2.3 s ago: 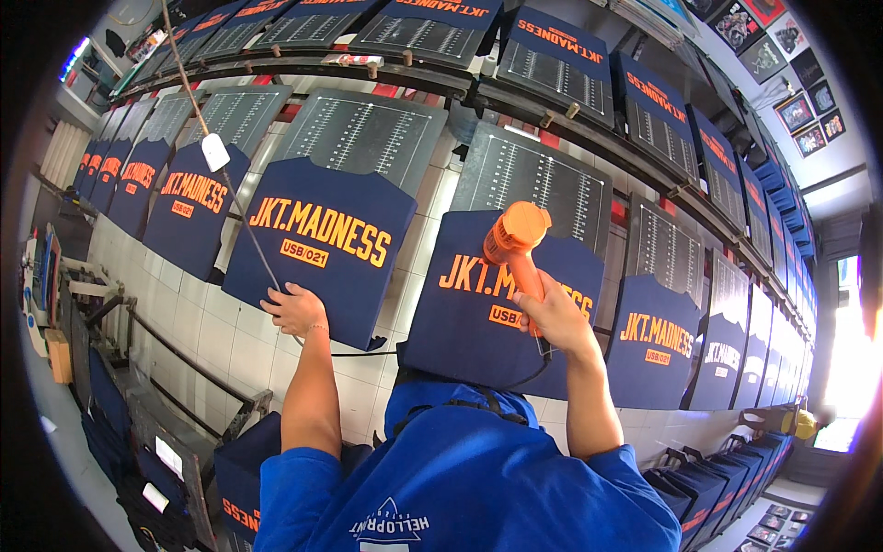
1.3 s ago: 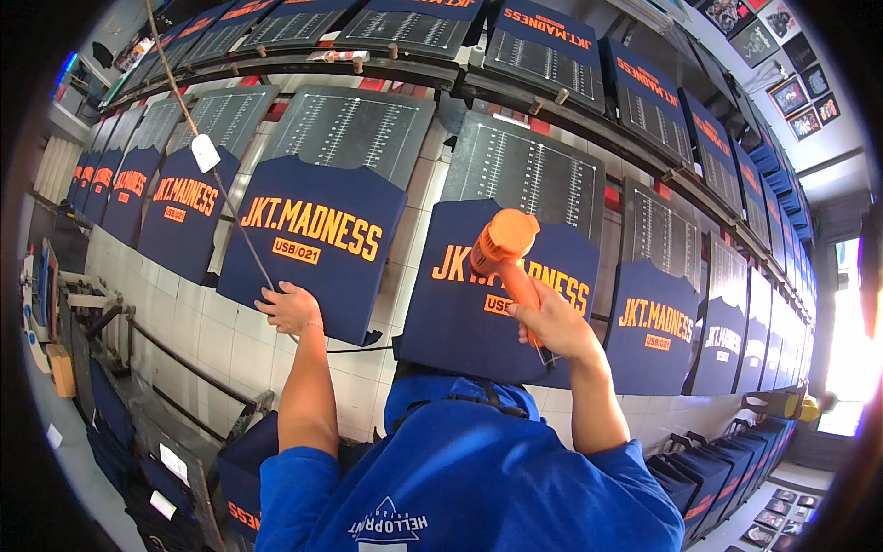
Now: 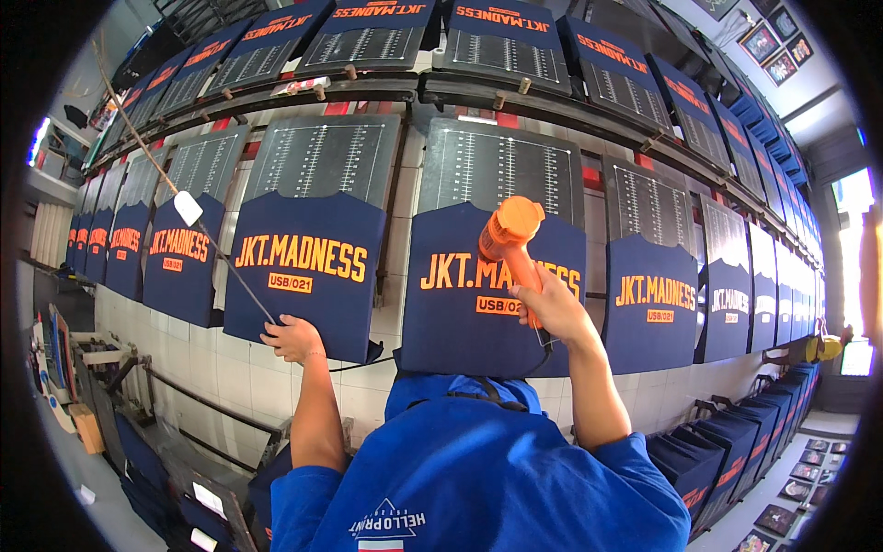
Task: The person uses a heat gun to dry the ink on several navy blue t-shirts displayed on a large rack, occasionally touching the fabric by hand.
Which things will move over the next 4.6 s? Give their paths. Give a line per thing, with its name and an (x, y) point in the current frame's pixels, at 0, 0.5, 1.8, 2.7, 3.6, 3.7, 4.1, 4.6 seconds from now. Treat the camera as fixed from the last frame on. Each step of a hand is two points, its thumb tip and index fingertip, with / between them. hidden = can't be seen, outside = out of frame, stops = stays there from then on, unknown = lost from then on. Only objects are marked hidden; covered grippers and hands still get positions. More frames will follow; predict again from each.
orange heat gun: (512, 240) (508, 262) (529, 246) (536, 273) (544, 247) (546, 251) (553, 281) (511, 274)
power cord with white plug: (188, 208) (186, 210) (185, 212) (179, 233) (191, 214) (190, 215) (188, 220) (187, 221)
left hand: (282, 318)/(266, 326) (288, 324)/(272, 327) (288, 325)/(272, 328) (308, 344)/(292, 342) (308, 330)/(296, 348) stops
right hand: (515, 288)/(517, 282) (508, 314)/(510, 308) (521, 292)/(524, 286) (540, 323)/(542, 317) (548, 295)/(549, 290) (549, 300)/(549, 294) (559, 331)/(559, 323) (522, 328)/(520, 316)

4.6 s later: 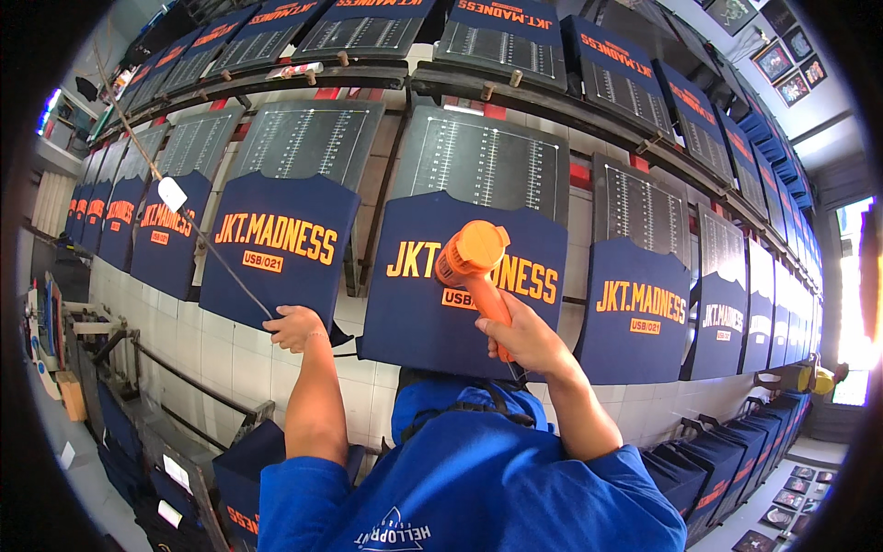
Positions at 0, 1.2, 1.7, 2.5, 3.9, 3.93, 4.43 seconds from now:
orange heat gun: (473, 265) (527, 240) (533, 266) (542, 246) (548, 267) (548, 264) (559, 252)
right hand: (480, 323)/(482, 311) (523, 292)/(526, 287) (532, 320)/(536, 316) (538, 293)/(541, 292) (546, 320)/(549, 314) (546, 317)/(549, 311) (552, 301)/(551, 289)

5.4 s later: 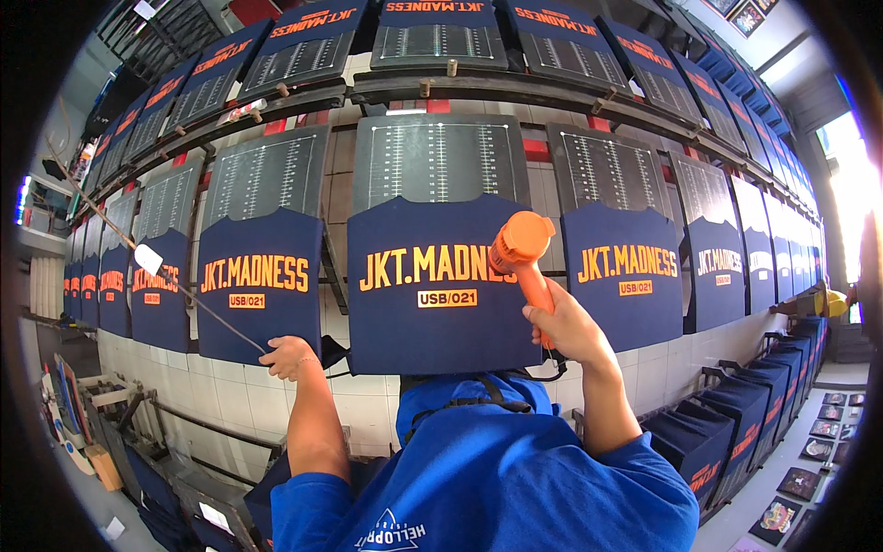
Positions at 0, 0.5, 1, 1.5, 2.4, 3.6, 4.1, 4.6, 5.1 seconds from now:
orange heat gun: (521, 255) (532, 265) (554, 269) (544, 259) (545, 238) (560, 255) (570, 271) (556, 268) (508, 290)
right hand: (526, 310)/(527, 296) (538, 320)/(538, 304) (556, 322)/(553, 306) (546, 313)/(545, 298) (544, 286)/(542, 276) (560, 306)/(559, 297) (570, 322)/(568, 308) (548, 324)/(548, 306) (511, 345)/(512, 333)

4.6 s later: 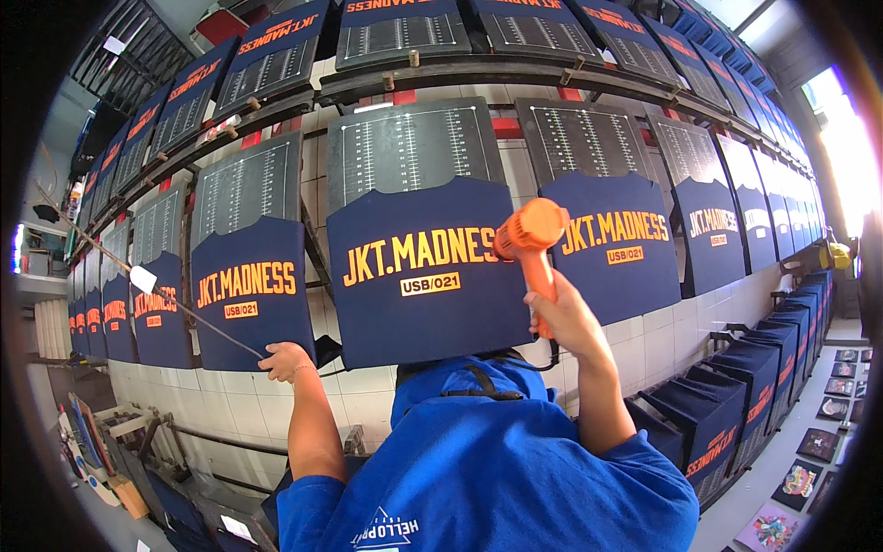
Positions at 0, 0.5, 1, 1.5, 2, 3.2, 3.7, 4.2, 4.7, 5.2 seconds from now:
orange heat gun: (531, 241) (484, 268) (488, 270) (472, 267) (465, 268) (435, 270) (420, 274) (410, 272) (414, 278) (616, 235)
left hand: (268, 348)/(263, 366) (276, 350)/(263, 363) (278, 349)/(265, 362) (279, 349)/(266, 362) (281, 349)/(267, 363) (281, 349)/(267, 363) (281, 349)/(268, 363) (281, 349)/(266, 363) (277, 352)/(262, 363) (352, 355)/(347, 360)
right hand: (528, 299)/(529, 281) (492, 324)/(493, 312) (489, 328)/(491, 319) (477, 324)/(480, 313) (473, 327)/(473, 316) (445, 329)/(450, 317) (438, 327)/(444, 317) (428, 327)/(435, 317) (439, 331)/(442, 312) (640, 289)/(616, 273)

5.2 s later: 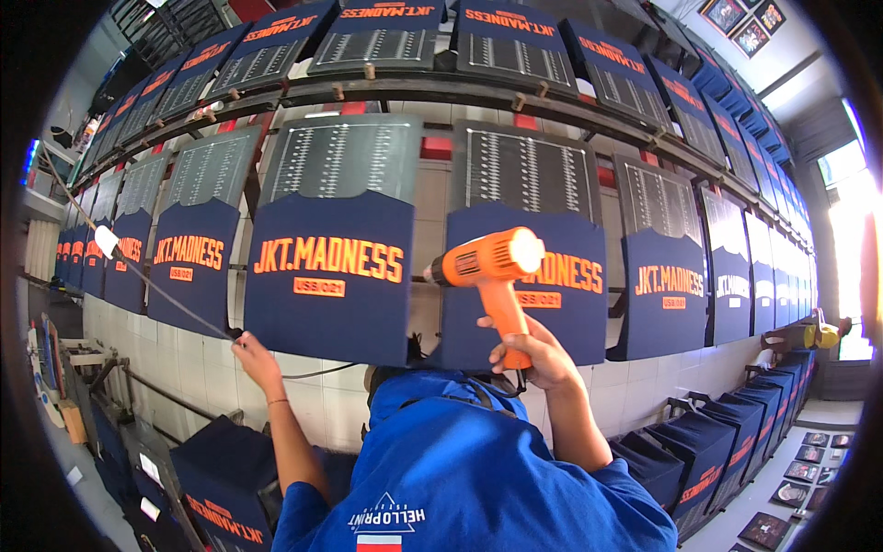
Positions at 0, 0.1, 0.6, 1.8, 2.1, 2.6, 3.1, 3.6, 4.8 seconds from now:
orange heat gun: (493, 272) (543, 283) (624, 259) (496, 229) (495, 224) (495, 244) (481, 255) (494, 251) (511, 263)
power cord with white plug: (106, 241) (118, 222) (297, 223) (268, 169) (266, 165) (258, 220) (256, 220) stops
left hand: (245, 334)/(246, 339) (297, 334)/(291, 337) (441, 380)/(426, 372) (332, 332)/(321, 325) (324, 290)/(316, 289) (324, 338)/(314, 329) unknown
right hand: (506, 339)/(490, 315) (561, 343)/(540, 322) (632, 326)/(619, 308) (523, 278)/(524, 280) (521, 278)/(523, 280) (525, 296)/(526, 297) (518, 307)/(519, 305) (529, 300)/(528, 298) (545, 311)/(544, 309)

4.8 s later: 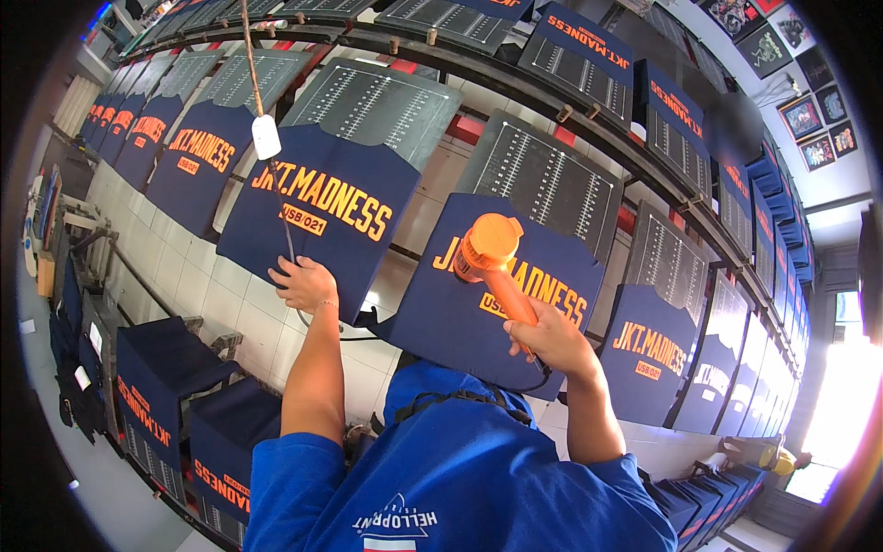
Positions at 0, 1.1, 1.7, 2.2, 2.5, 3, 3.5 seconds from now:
orange heat gun: (491, 259) (516, 233) (517, 250) (512, 265) (528, 269) (539, 239) (524, 270)
right hand: (507, 321)/(508, 319) (521, 292)/(523, 295) (521, 314)/(521, 314) (521, 330)/(522, 328) (532, 333)/(532, 332) (537, 300)/(538, 303) (536, 331)/(536, 333)

